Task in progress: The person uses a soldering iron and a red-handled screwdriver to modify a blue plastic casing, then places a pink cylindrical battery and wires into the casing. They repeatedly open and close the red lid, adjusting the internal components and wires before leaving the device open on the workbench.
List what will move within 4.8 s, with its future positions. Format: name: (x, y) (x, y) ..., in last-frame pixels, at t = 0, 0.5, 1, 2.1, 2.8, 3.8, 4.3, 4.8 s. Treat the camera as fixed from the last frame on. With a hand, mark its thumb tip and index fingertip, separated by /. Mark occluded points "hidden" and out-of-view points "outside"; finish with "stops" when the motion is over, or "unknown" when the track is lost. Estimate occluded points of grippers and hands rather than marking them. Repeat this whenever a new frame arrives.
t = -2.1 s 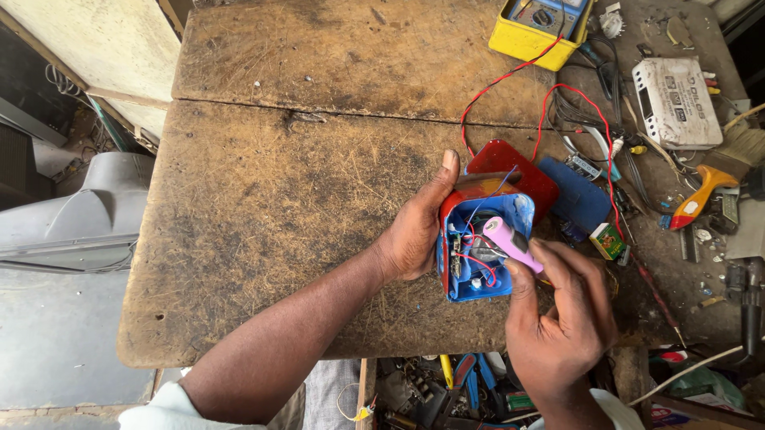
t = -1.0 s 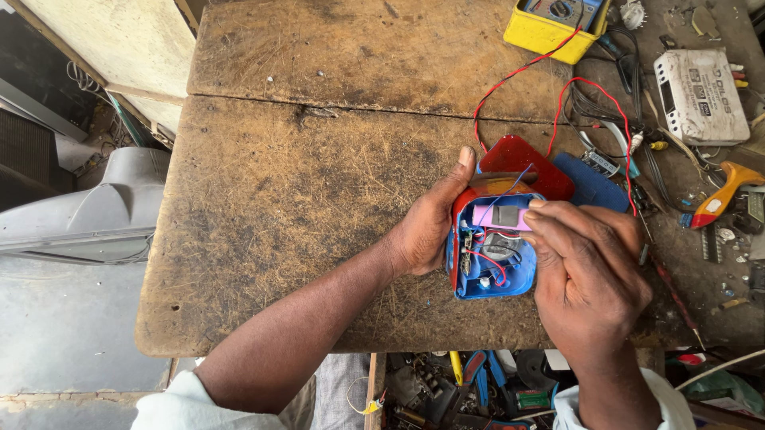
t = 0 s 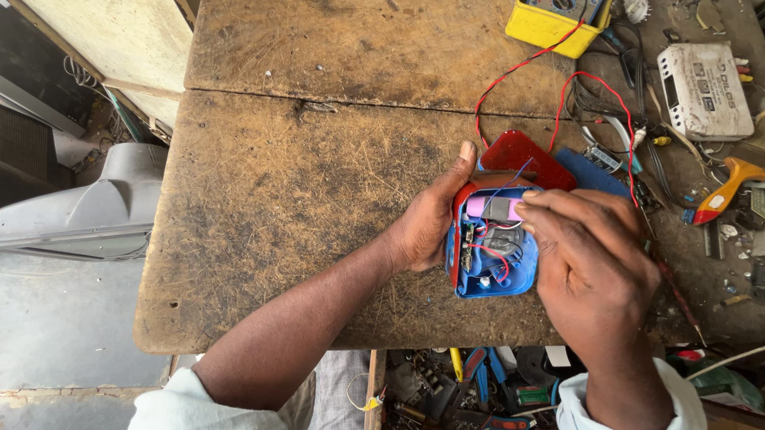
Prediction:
right hand: (538, 216)/(527, 201) (529, 222)/(531, 207) (531, 229)/(540, 191) (528, 220)/(532, 200) (523, 222)/(525, 195) (520, 227)/(514, 202) (527, 230)/(504, 201) (534, 238)/(578, 207)

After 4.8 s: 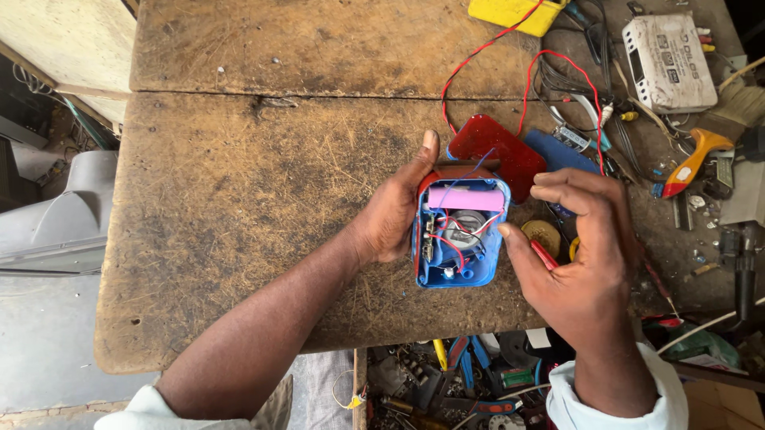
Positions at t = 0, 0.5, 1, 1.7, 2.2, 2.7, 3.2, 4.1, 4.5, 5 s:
blue and red plastic casing: (460, 231) (458, 235) (461, 238) (459, 237) (458, 230) (458, 226) (459, 224) (464, 205) (479, 215) (457, 262)
pink cylindrical battery: (465, 199) (463, 206) (467, 210) (463, 204) (467, 200) (466, 196) (467, 194) (462, 174) (447, 194) (420, 254)
left hand: (426, 135)/(486, 170) (426, 136)/(487, 175) (439, 143)/(490, 182) (434, 139)/(486, 171) (430, 132)/(489, 164) (426, 131)/(478, 162) (427, 131)/(481, 158) (401, 127)/(483, 141) (426, 242)/(472, 141) (417, 262)/(432, 238)
right hand: (504, 224)/(543, 189) (492, 227)/(530, 168) (485, 211)/(488, 176) (477, 206)/(474, 167) (489, 184)/(488, 156) (502, 200)/(491, 192) (497, 230)/(471, 216) (429, 266)/(526, 179) (474, 270)/(540, 161) (483, 310)/(488, 207)

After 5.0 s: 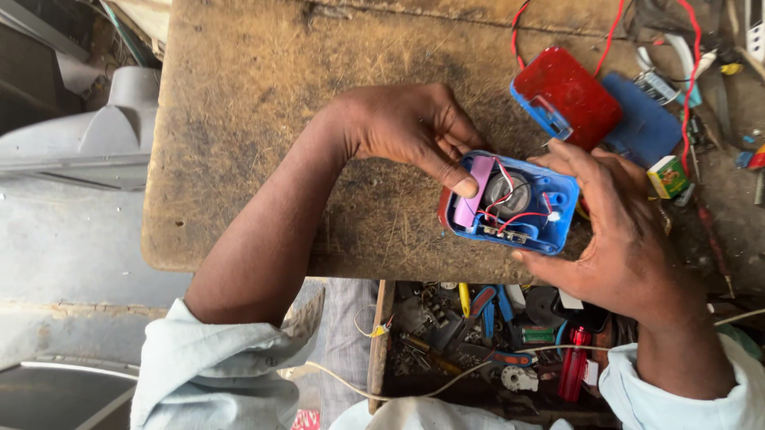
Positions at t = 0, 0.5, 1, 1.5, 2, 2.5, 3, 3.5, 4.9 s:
left hand: (470, 197)/(485, 176) (466, 203)/(488, 177) (479, 207)/(499, 170) (480, 216)/(513, 111) (499, 212)/(502, 89) (497, 213)/(519, 93) (494, 204)/(518, 107) (495, 203)/(525, 119) (482, 210)/(525, 125)
right hand: (529, 258)/(560, 143) (529, 259)/(555, 143) (511, 284)/(534, 174) (484, 283)/(492, 180) (496, 280)/(507, 175) (600, 171)/(637, 103) (524, 216)/(521, 200) (509, 201)/(517, 189) (506, 228)/(504, 217)

